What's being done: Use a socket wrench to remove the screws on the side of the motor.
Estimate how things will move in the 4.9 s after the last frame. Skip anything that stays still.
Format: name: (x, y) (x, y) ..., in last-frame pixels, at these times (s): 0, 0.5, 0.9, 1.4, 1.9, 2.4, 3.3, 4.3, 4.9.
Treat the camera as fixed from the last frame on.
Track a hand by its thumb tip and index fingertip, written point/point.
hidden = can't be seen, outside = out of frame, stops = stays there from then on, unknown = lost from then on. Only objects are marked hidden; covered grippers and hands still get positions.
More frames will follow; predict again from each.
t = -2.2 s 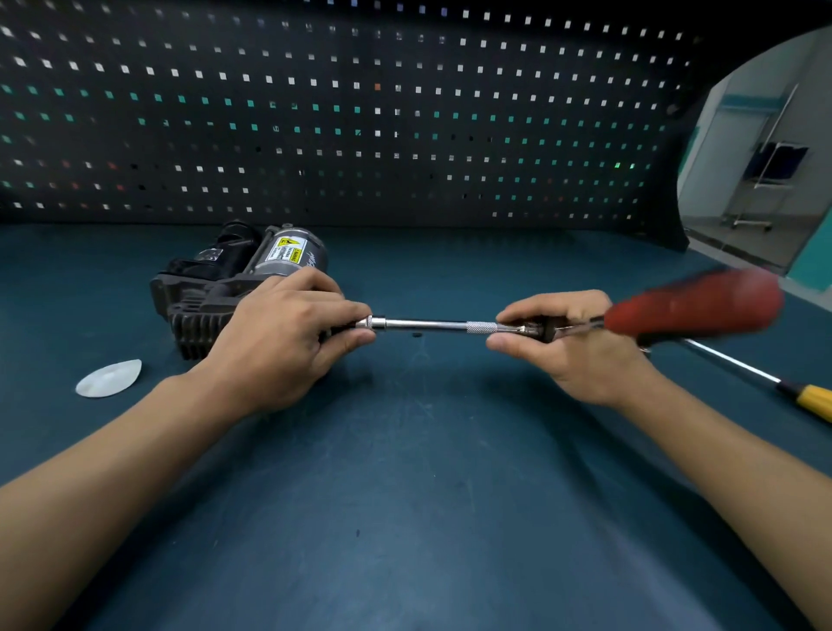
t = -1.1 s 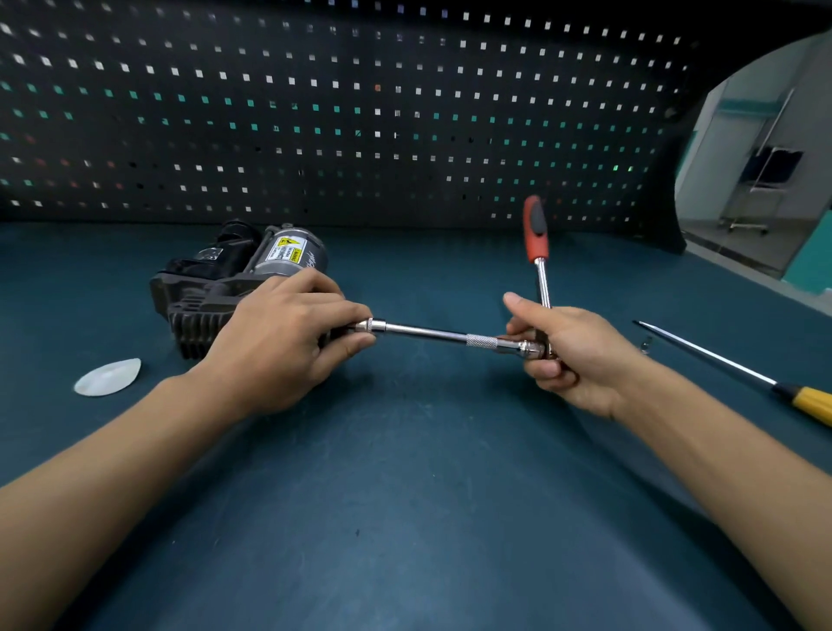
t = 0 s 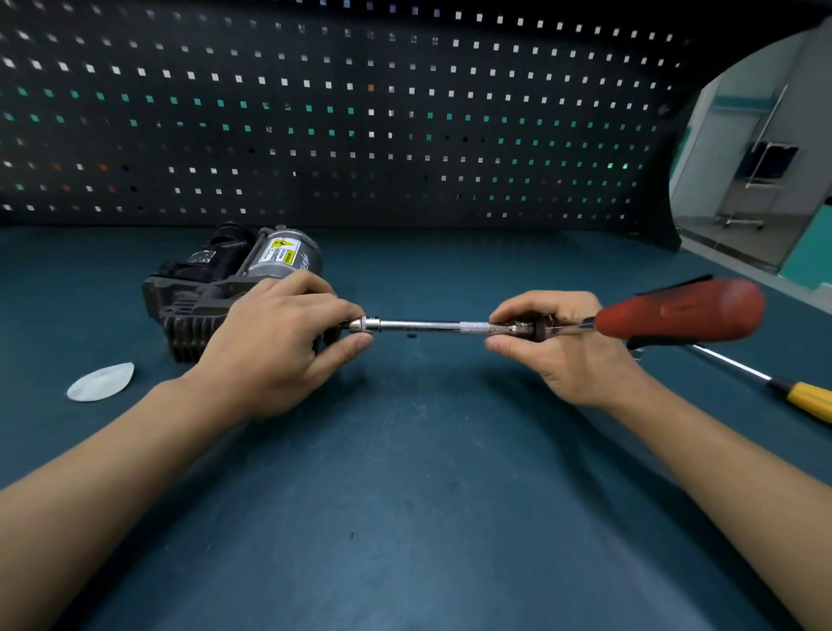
red-handled socket wrench with extension: (536, 329) (529, 342) (535, 343) (537, 337) (531, 344) (527, 332) (535, 345) (527, 348) (545, 322)
right hand: (487, 340)/(490, 323) (495, 297)/(496, 317) (502, 293)/(501, 316) (506, 295)/(504, 325) (497, 299)/(519, 315) (512, 280)/(500, 321) (523, 277)/(506, 318) (492, 305)/(496, 335) (489, 318)/(497, 326)

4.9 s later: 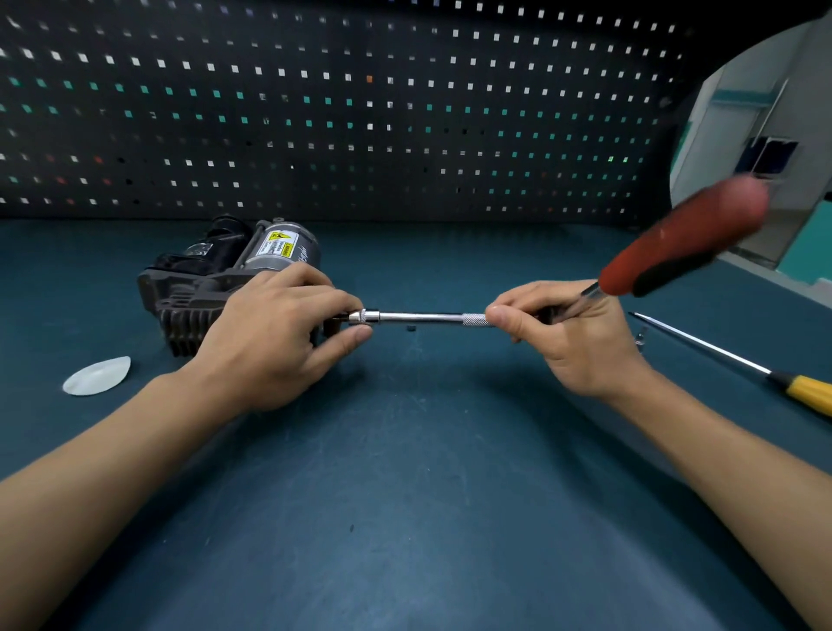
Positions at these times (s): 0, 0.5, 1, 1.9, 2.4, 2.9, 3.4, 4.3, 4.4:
red-handled socket wrench with extension: (546, 315) (530, 336) (534, 339) (521, 346) (533, 320) (528, 345) (520, 342) (533, 338) (536, 338)
left hand: (366, 324)/(360, 314) (366, 321)/(360, 321) (365, 321)/(362, 321) (365, 327)/(356, 323) (360, 317)/(364, 312) (361, 319)/(362, 319) (361, 324)/(361, 320) (328, 325)/(332, 314) (329, 323)/(332, 315)
right hand: (489, 311)/(497, 319) (504, 273)/(494, 320) (507, 273)/(500, 313) (484, 309)/(509, 338) (477, 342)/(486, 310) (501, 275)/(490, 315) (489, 308)/(516, 333) (525, 270)/(524, 335) (528, 267)/(532, 336)

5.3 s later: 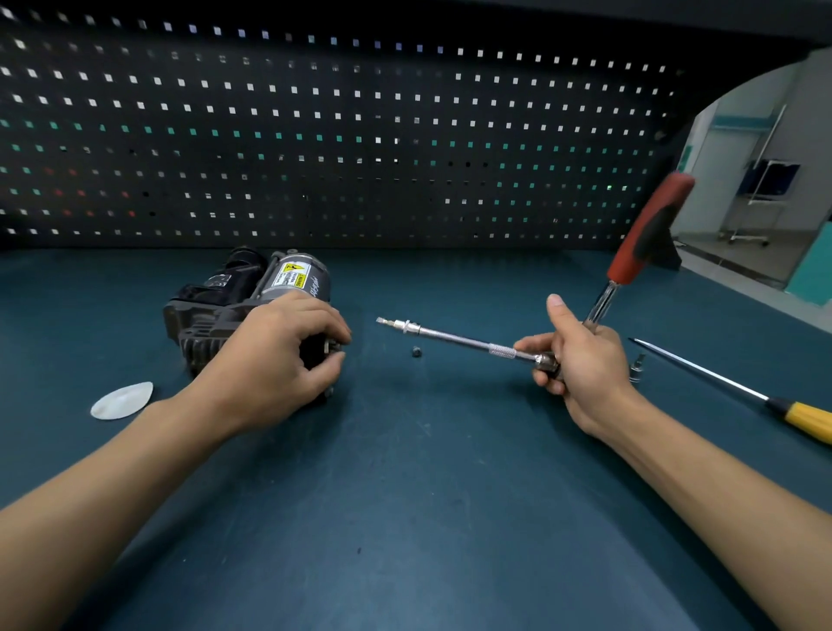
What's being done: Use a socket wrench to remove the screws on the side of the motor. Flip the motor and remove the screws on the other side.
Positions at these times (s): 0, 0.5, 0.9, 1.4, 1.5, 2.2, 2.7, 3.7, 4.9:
red-handled socket wrench with extension: (547, 363) (539, 369) (547, 365) (567, 350) (574, 346) (571, 344) (568, 342) (544, 379) (544, 369)
small metal screw: (335, 345) (338, 346) (338, 346) hidden hidden hidden hidden (422, 321) (422, 321)
left hand: (335, 360)/(345, 346) (341, 363)/(354, 346) (340, 355)/(346, 346) (396, 355)/(388, 364) (395, 358)/(394, 360) (434, 349)/(384, 334) (449, 318)/(435, 324) (363, 414)/(379, 365) (355, 371)/(345, 286)
right hand: (549, 295)/(547, 360) (539, 291)/(548, 370) (548, 290)/(554, 364) (589, 284)/(566, 334) (599, 284)/(568, 336) (598, 285)/(576, 330) (593, 286)/(563, 331) (531, 314)/(551, 357) (550, 305)/(559, 350)

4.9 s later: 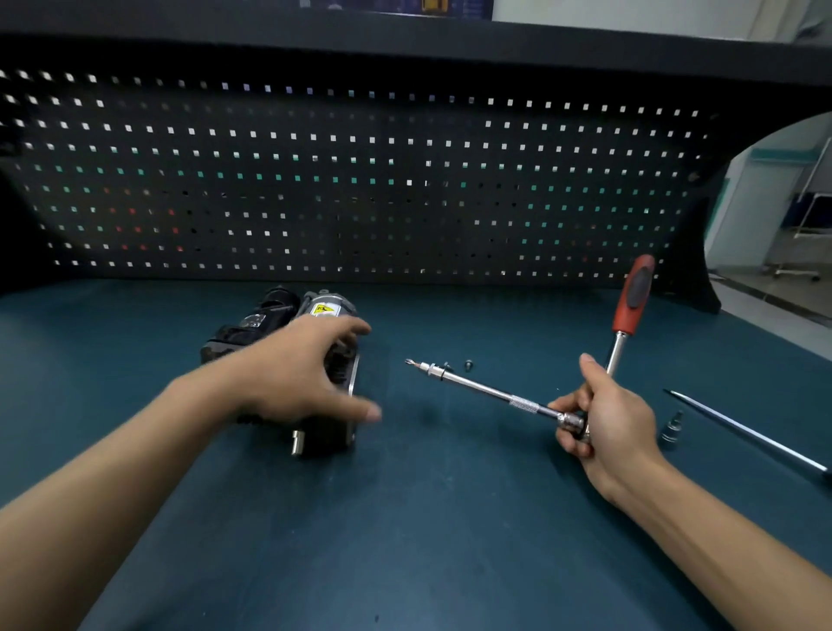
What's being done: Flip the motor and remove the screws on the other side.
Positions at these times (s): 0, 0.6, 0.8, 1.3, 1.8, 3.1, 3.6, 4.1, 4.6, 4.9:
red-handled socket wrench with extension: (573, 423) (576, 421) (578, 418) (588, 416) (589, 412) (566, 423) (564, 407) (564, 398) (562, 396) (558, 401)
gray and black motor: (289, 354) (311, 369) (310, 371) (307, 336) (230, 344) (270, 388) (291, 408) (285, 429) (264, 481) (268, 460)
left hand: (380, 422)/(373, 330) (362, 349)/(326, 344) (355, 347)/(325, 341) (380, 293)/(379, 295) (272, 249)/(256, 242) (309, 465)/(305, 433) (391, 372)/(399, 320) (397, 378)/(395, 318) (416, 400)/(404, 361) (433, 328)/(425, 377)
right hand: (580, 356)/(589, 404) (591, 357)/(599, 405) (594, 355)/(600, 405) (609, 354)/(610, 400) (613, 354)/(615, 396) (574, 361)/(583, 406) (565, 344)/(578, 389) (561, 337)/(576, 380) (559, 332)/(574, 378) (551, 337)/(566, 382)

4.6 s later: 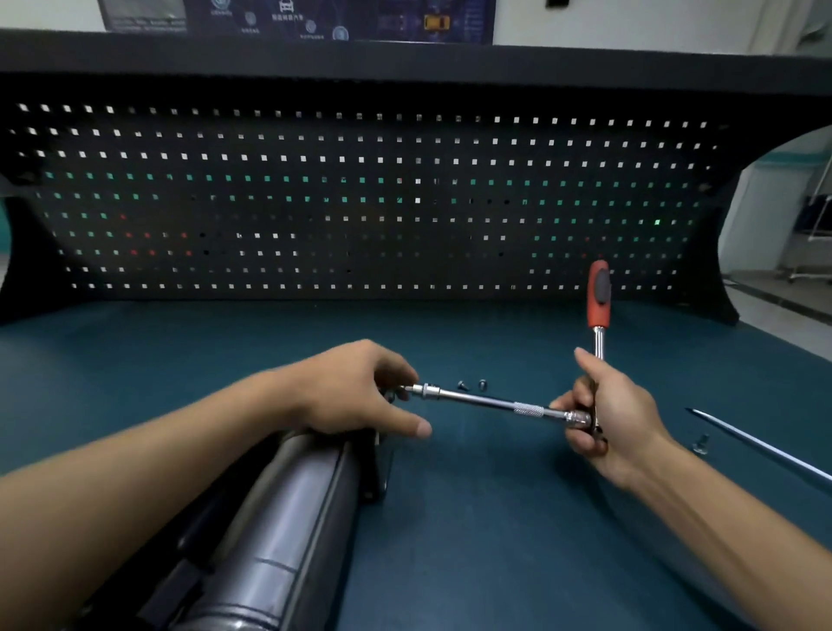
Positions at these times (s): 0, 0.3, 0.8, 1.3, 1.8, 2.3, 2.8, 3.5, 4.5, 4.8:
red-handled socket wrench with extension: (581, 419) (578, 424) (581, 421) (577, 418) (576, 421) (575, 426) (574, 420) (595, 407) (575, 416) (568, 419)
gray and black motor: (279, 514) (287, 487) stops
left hand: (432, 427)/(418, 385) (447, 351)/(439, 401) (449, 336)/(447, 402) (448, 323)/(446, 411) (451, 368)/(444, 414) (445, 386)/(433, 413) (461, 392)/(436, 430) (455, 400)/(436, 421) (451, 411)/(435, 417) (455, 405)/(430, 419)
right hand: (576, 352)/(593, 401) (568, 357)/(586, 404) (570, 356)/(587, 401) (562, 356)/(582, 398) (555, 379)/(574, 402) (557, 390)/(570, 406) (553, 349)/(577, 398) (533, 376)/(577, 421) (538, 371)/(572, 394) (532, 378)/(567, 402)

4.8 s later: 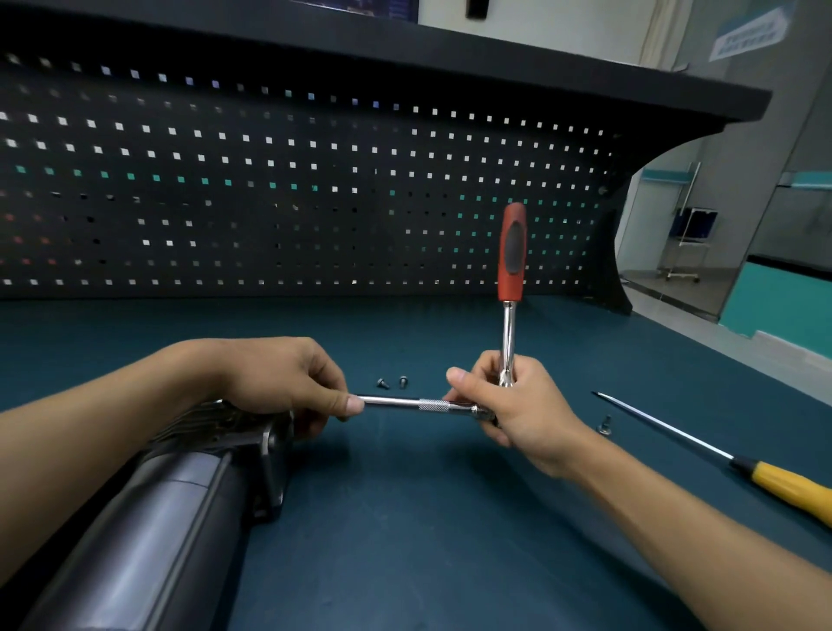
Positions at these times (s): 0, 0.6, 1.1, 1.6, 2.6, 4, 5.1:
red-handled socket wrench with extension: (485, 411) (503, 401) (477, 410) (477, 408) (489, 409) (473, 412) (495, 383)
left hand: (366, 405)/(342, 423) (362, 397)/(334, 419) (354, 403)/(326, 420) (355, 404)/(328, 421) (373, 388)/(326, 419) (371, 393)/(323, 413) (380, 385)/(321, 426)
right hand: (448, 370)/(483, 393) (453, 377)/(470, 398) (467, 337)/(456, 410) (457, 376)/(476, 393) (433, 423)/(486, 427) (447, 374)/(471, 397) (441, 371)/(491, 402)

